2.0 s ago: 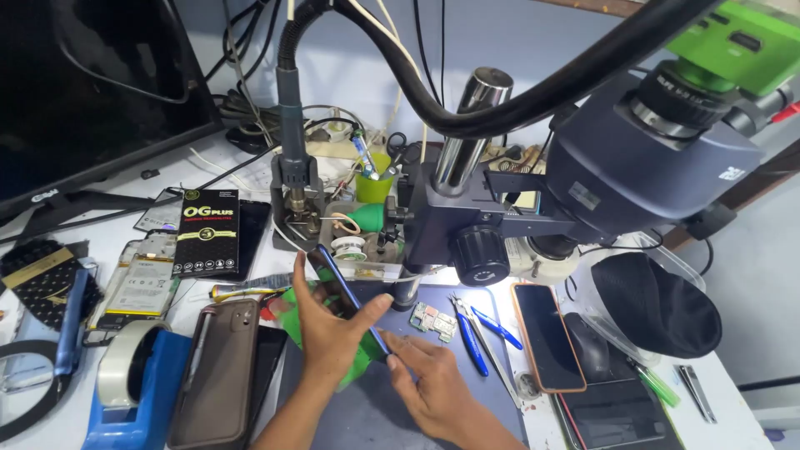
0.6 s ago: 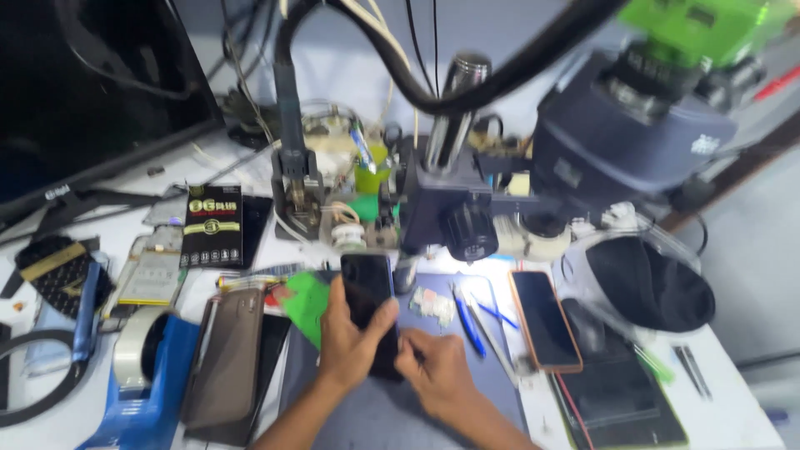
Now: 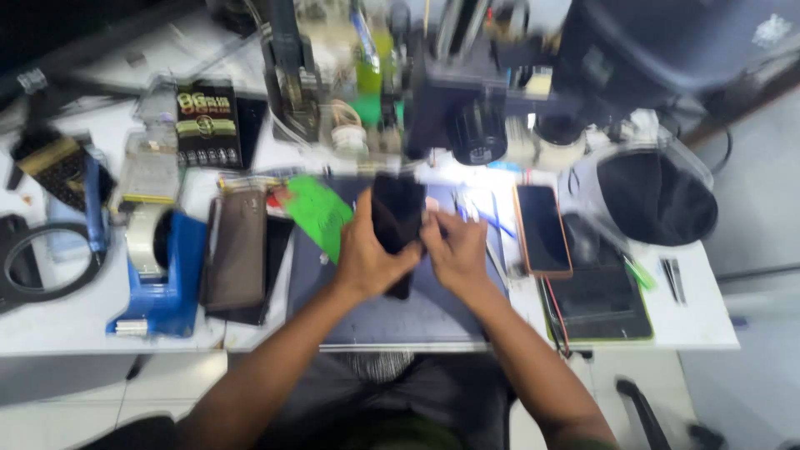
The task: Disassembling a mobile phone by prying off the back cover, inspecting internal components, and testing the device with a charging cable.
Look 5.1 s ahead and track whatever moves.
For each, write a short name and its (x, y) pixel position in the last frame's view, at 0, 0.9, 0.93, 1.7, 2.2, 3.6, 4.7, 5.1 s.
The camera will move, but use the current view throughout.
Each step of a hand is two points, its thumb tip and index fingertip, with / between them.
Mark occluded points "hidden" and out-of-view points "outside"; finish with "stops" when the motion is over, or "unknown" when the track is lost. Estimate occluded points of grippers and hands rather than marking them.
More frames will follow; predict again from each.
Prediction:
black smartphone body: (398, 231) (398, 238) (393, 234) (365, 209) (364, 211) (408, 252) (359, 232) (343, 231)
blue phone back cover: hidden hidden hidden (383, 211) (378, 212) (425, 231) (380, 211) (390, 215)
left hand: (419, 245)/(383, 188) (419, 245)/(396, 198) (413, 240)/(391, 198) (396, 232)/(365, 193) (392, 232)/(364, 194) (411, 274)/(396, 214) (318, 183)/(372, 181) (330, 177)/(361, 188)
right hand: (430, 217)/(428, 239) (439, 201)/(421, 218) (432, 209)/(417, 219) (402, 250)/(395, 241) (402, 246)/(396, 240) (455, 228)/(441, 227) (405, 238)/(395, 214) (433, 226)/(417, 224)

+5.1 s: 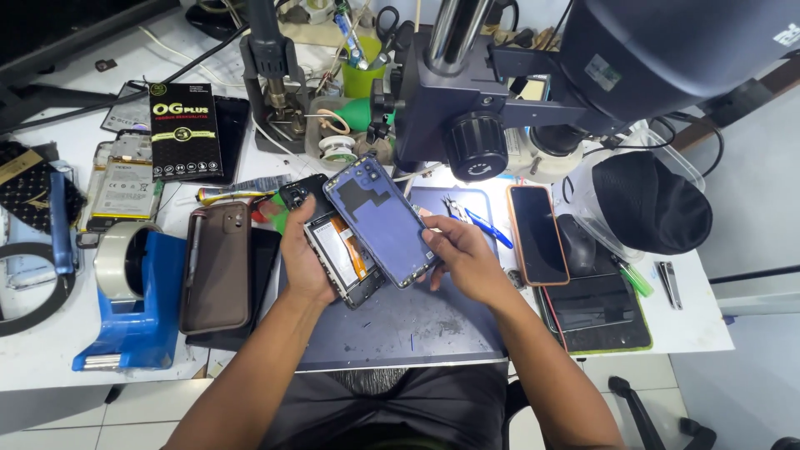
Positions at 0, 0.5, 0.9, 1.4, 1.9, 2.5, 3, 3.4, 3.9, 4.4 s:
black smartphone body: (331, 244) (313, 240) (319, 236) (316, 229) (307, 224) (300, 222) (362, 249) (366, 248) (365, 254) (366, 256)
blue phone back cover: (380, 221) (362, 236) (381, 241) (416, 278) stops
left hand: (316, 187)/(349, 198) (306, 199)/(329, 190) (311, 201)/(338, 184) (293, 199)/(336, 171) (260, 190)/(325, 174) (244, 193)/(310, 175) (359, 218)/(347, 212) (375, 219)/(356, 206) (383, 222)/(360, 208) (377, 221)/(363, 210)
right hand: (426, 234)/(409, 232) (424, 278)/(431, 276) (417, 339)/(416, 340) (368, 325)/(373, 326) (369, 323)/(363, 322) (398, 249)/(394, 254) (395, 267)/(387, 258) (393, 250)/(388, 247) (395, 252)/(389, 248) (394, 258)/(390, 254)

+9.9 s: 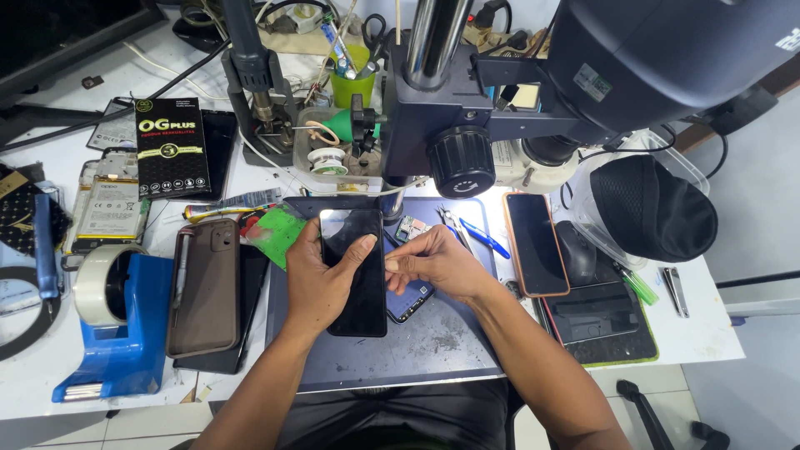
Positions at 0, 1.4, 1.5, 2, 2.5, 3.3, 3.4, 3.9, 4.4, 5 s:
black smartphone body: (354, 273) (354, 274) (355, 274) (354, 274) (355, 273) (364, 257) (360, 259) (353, 269) (348, 272) (345, 269)
left hand: (374, 235)/(349, 224) (376, 236)/(350, 226) (374, 236)/(350, 226) (373, 235)/(351, 224) (370, 235)/(352, 223) (348, 234)/(394, 233) (333, 231)/(396, 231) (319, 235)/(356, 233) (308, 226)/(386, 239) (303, 227)/(373, 230)
right hand: (386, 269)/(380, 264) (385, 270)/(380, 265) (386, 269)/(381, 265) (386, 268)/(381, 265) (385, 271)/(379, 266) (355, 318)/(376, 254) (367, 304)/(377, 261) (396, 262)/(396, 240) (491, 221)/(473, 212) (464, 240)/(474, 238)

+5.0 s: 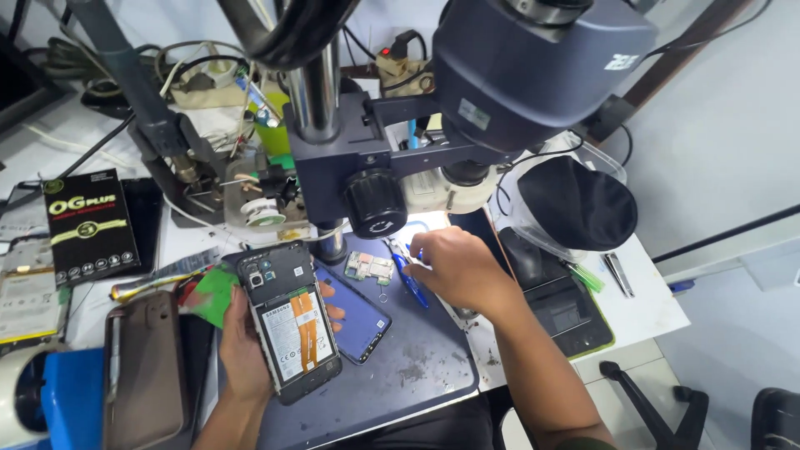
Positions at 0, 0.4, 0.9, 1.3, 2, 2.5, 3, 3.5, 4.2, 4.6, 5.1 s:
black smartphone body: (289, 321) (306, 322) (316, 323) (310, 322) (295, 319) (297, 319) (263, 299) (279, 266) (264, 257) (253, 259) (250, 258)
tan charging cable: hidden hidden hidden hidden hidden hidden hidden hidden (207, 425) (183, 418) (184, 416)
left hand: (237, 288)/(314, 275) (261, 278)/(331, 279) (290, 276)/(346, 294) (272, 282)/(343, 293) (244, 276)/(324, 260) (244, 276)/(328, 260) (201, 278)/(270, 249) (269, 268)/(252, 275) (245, 253)/(249, 248) (258, 259)/(251, 251) (260, 261)/(244, 249)
right hand: (408, 266)/(418, 262) (371, 299)/(365, 284) (352, 304)/(340, 294) (359, 285)/(347, 271) (348, 273)/(343, 265) (341, 288)/(333, 278) outside outside (321, 317)/(306, 297) (309, 308)/(293, 300) (296, 308)/(296, 329)

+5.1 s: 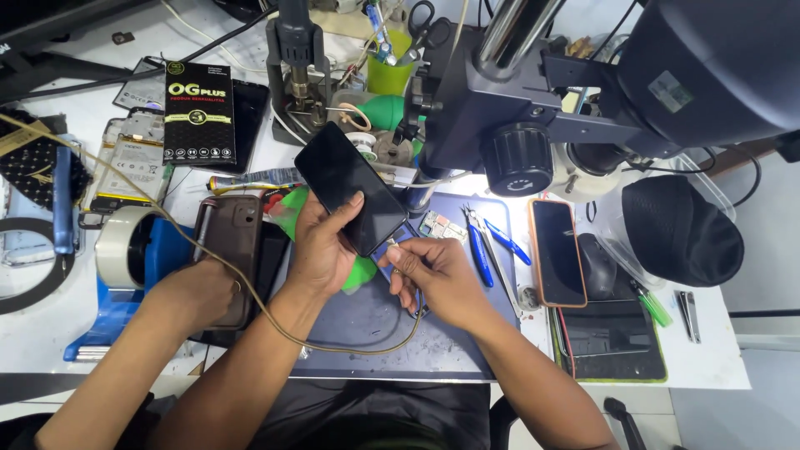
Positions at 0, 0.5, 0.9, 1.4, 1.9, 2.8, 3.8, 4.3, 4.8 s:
black smartphone body: (351, 189) (348, 185) (350, 190) (362, 174) (359, 197) (374, 202) (366, 201) (378, 201) (370, 182)
tan charging cable: (269, 315) (269, 313) (264, 316) (251, 298) (225, 267) (261, 282) (247, 275) (229, 278) (223, 282)
left hand: (361, 194)/(347, 178) (366, 196)/(339, 168) (351, 191)/(352, 187) (366, 200)/(367, 182) (362, 202)/(363, 186) (362, 198)/(370, 189) (376, 215)/(365, 188) (340, 240)/(331, 233) (388, 241)/(376, 208)
right hand: (388, 249)/(380, 269) (389, 256)/(388, 283) (393, 308)/(390, 295) (293, 222)/(281, 123) (406, 224)/(372, 193) (406, 233)/(403, 217) (372, 276)/(358, 229) (303, 299)/(330, 278) (332, 244)/(321, 236)

